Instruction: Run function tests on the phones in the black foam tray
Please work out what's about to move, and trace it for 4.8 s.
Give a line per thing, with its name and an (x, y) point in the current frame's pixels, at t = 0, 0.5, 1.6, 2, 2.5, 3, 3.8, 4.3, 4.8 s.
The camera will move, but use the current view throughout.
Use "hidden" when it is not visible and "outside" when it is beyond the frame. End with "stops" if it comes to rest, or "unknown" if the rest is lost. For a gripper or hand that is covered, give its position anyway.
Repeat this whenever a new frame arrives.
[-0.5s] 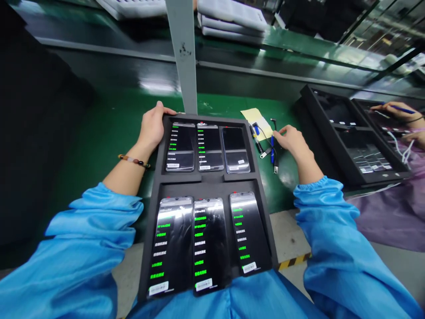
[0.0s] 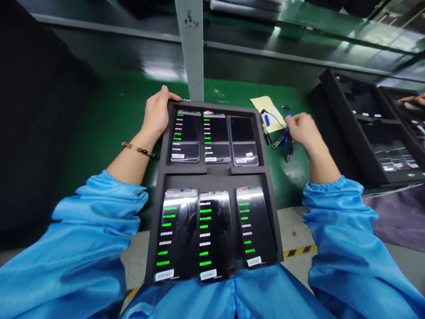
blue stylus pen: (305, 151) (357, 167) (318, 296) (319, 297) (319, 294) outside outside outside outside

